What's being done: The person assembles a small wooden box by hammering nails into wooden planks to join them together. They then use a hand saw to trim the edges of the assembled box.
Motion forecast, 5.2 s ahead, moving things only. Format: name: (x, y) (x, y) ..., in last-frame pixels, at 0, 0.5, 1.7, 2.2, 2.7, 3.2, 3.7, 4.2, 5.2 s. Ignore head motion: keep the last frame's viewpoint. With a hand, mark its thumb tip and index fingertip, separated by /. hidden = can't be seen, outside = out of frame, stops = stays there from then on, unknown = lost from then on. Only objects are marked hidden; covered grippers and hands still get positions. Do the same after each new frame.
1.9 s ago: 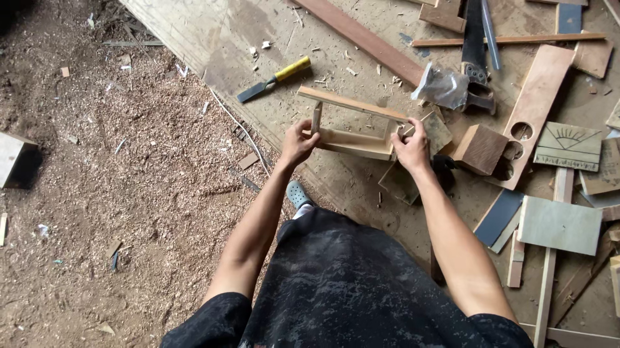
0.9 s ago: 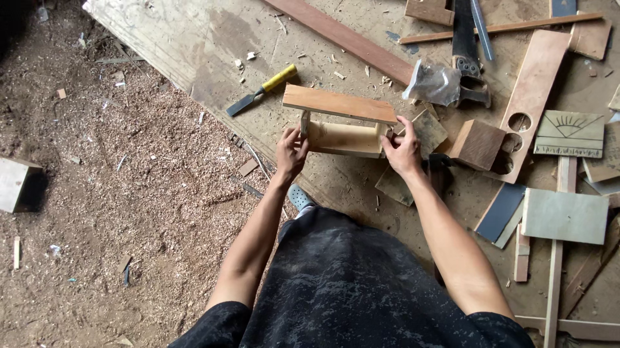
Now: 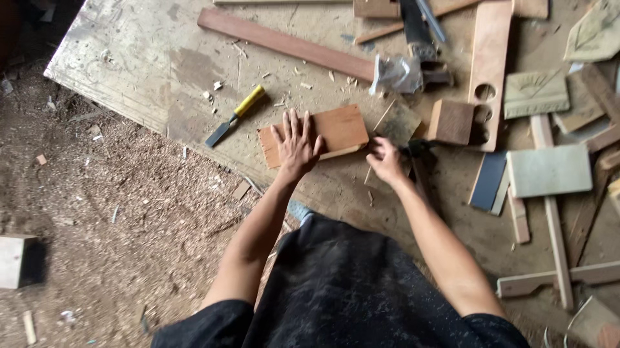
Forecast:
small wooden box: (314, 136) (314, 135) (298, 125) (298, 125) (298, 125) (298, 125) (298, 125) (293, 125) (290, 127)
claw hammer: (420, 174) (420, 174) (431, 180) (422, 184) (441, 176) (410, 148) (396, 145) stops
pale square wood block: (398, 123) (398, 123) (414, 132) (405, 143) stops
small metal nail: hidden hidden hidden hidden hidden (329, 114) (335, 133) stops
left hand: (320, 137)/(304, 111) (331, 150)/(323, 125) (400, 154)/(392, 138) (376, 121)/(379, 117) (380, 136)/(381, 125) (330, 116)/(333, 113) (336, 134)/(334, 133) stops
right hand: (370, 156)/(377, 138) (404, 174)/(407, 172) (412, 200)/(423, 200) (405, 204)/(420, 204) (424, 200)/(434, 199) (395, 166)/(401, 164) (382, 161)/(388, 158) (381, 160)/(387, 154) (381, 158)/(384, 150)

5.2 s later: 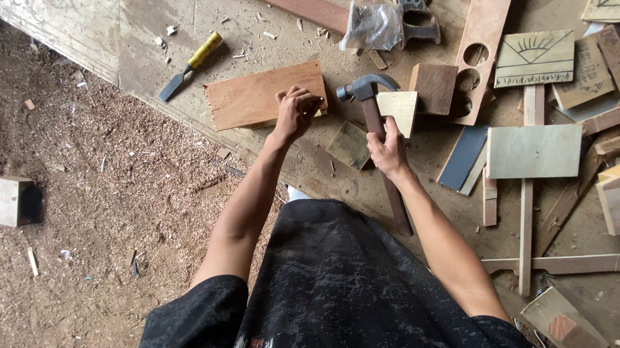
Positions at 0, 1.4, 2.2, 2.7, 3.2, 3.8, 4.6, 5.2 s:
claw hammer: (375, 122) (357, 134) (359, 131) (358, 130) (366, 122) (354, 124) (356, 127) (363, 109)
left hand: (320, 103)/(322, 101) (320, 109)/(322, 107) (323, 110)/(321, 106) (322, 111)/(324, 106) (317, 98)/(308, 66) stops
right hand: (369, 131)/(375, 121) (355, 135)/(360, 135) (353, 131)/(361, 129) (355, 132)/(359, 132) (362, 128)/(368, 116) (353, 131)/(358, 127) (351, 131)/(357, 127) (361, 119)/(365, 121)

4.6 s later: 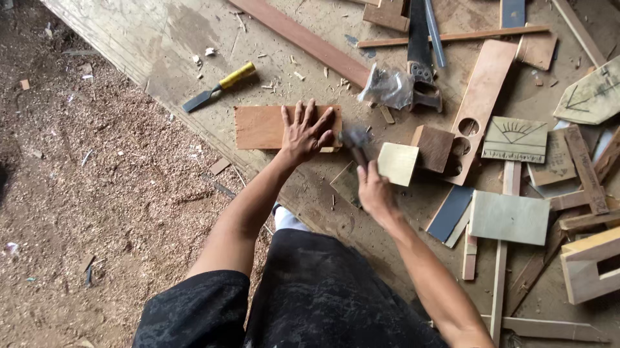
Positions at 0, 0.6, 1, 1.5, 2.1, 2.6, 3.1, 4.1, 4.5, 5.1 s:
small wooden box: (289, 128) (288, 131) (288, 129) (293, 138) (302, 149) (313, 154) (325, 154) (326, 157) (325, 156) (328, 162)
claw hammer: (364, 166) (378, 151) (365, 160) (376, 154) (363, 143) (373, 140) (342, 154) (348, 146) (340, 149) (353, 146)
left hand: (330, 132)/(330, 108) (330, 134)/(330, 109) (327, 130)/(329, 108) (333, 141)/(325, 105) (335, 157)/(320, 105) (340, 150)/(318, 106) (334, 139)/(321, 131) (341, 134)/(320, 136) (341, 136)/(329, 134) (341, 142)/(322, 148)
right hand: (360, 168)/(364, 167) (375, 159)/(376, 162) (362, 164)/(367, 164) (373, 161)/(380, 160) (361, 147)/(365, 149) (366, 142)/(375, 153) (337, 163)/(346, 156) (342, 147)/(348, 150) (337, 154)/(342, 147) (345, 146)/(348, 151)

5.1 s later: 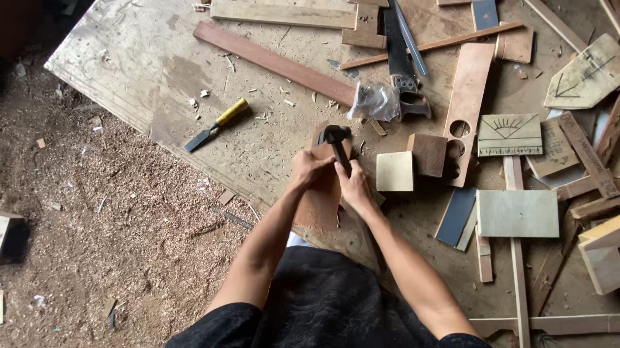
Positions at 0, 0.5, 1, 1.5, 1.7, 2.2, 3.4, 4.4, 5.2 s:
small wooden box: (323, 180) (324, 180) (326, 179) (327, 178) (324, 176) (310, 172) (306, 178) (308, 174) (307, 168)
claw hammer: (343, 161) (339, 165) (332, 169) (354, 168) (389, 159) (389, 152) (377, 173) (372, 167) (399, 180)
left hand: (332, 158)/(315, 167) (336, 157)/(316, 162) (335, 154)/(321, 153) (338, 155)/(319, 166) (338, 157)/(319, 166) (336, 183)/(318, 133) (335, 182)/(318, 133) (336, 183)/(318, 133) (323, 164)/(295, 123)
right hand: (334, 163)/(339, 167) (334, 168)/(340, 163) (331, 177)/(335, 168) (340, 177)/(347, 173) (380, 163)/(380, 162) (389, 160)/(392, 167) (371, 170)/(380, 169) (366, 170)/(375, 171) (395, 184)/(394, 194)

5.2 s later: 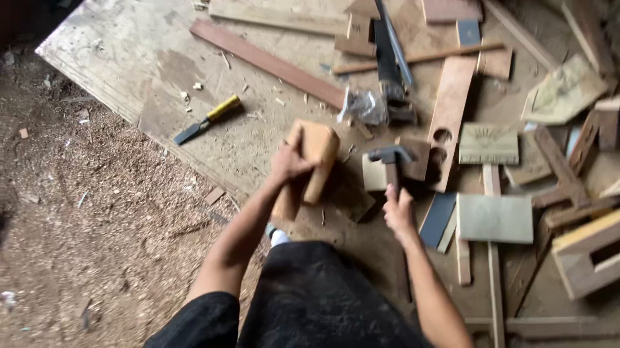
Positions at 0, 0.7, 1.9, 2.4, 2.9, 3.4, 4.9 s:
small wooden box: (304, 169) (295, 162) (306, 158) (307, 156) (306, 158) (304, 175) (298, 166)
claw hammer: (393, 186) (388, 211) (398, 215) stops
pale square wood block: (376, 172) (376, 172) (376, 172) (376, 172) (376, 172) (376, 172) (394, 152)
left hand: (320, 167)/(295, 125) (308, 150)/(267, 124) (323, 196)/(320, 184) (323, 203)/(317, 186) (319, 194)/(332, 142) (326, 205)/(333, 150) (320, 194)/(319, 142)
right hand: (389, 189)/(388, 200) (385, 207)/(381, 216) (329, 203)/(341, 156) (329, 200)/(342, 160) (329, 203)/(341, 152) (325, 203)/(345, 162) (387, 159)/(393, 161)

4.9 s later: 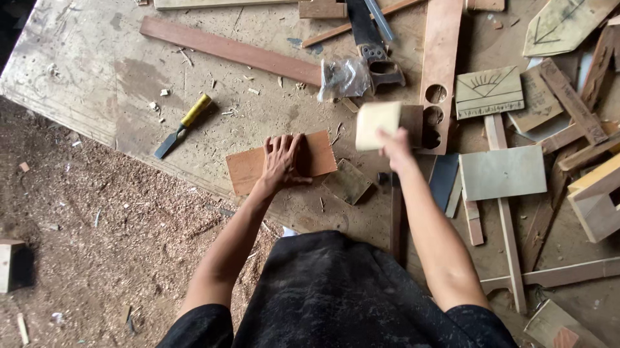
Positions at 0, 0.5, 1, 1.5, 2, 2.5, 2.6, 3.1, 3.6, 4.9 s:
small wooden box: (281, 162) (280, 161) (281, 163) (274, 155) (274, 155) (271, 153) stops
claw hammer: (396, 208) (396, 208) (396, 208) (396, 208) (389, 196) (391, 193) (390, 192) (366, 178) (350, 178) (335, 177)
pale square wood block: (378, 126) (383, 81) stops
small metal nail: hidden hidden (353, 138) (317, 152) (302, 150) (303, 152) (304, 155) stops
left hand: (312, 185)/(297, 131) (311, 185)/(295, 128) (314, 153)/(290, 120) (316, 155)/(316, 152) (303, 153)/(300, 151) (305, 157)/(302, 155) stops
right hand: (375, 129)/(383, 129) (331, 137)/(337, 139) (349, 137)/(350, 133) (347, 163)/(350, 159) (378, 196)/(399, 183) (380, 191)/(398, 184) (380, 190)/(395, 181) (356, 178)/(364, 176) (343, 177)/(350, 177) (336, 178)/(340, 178)

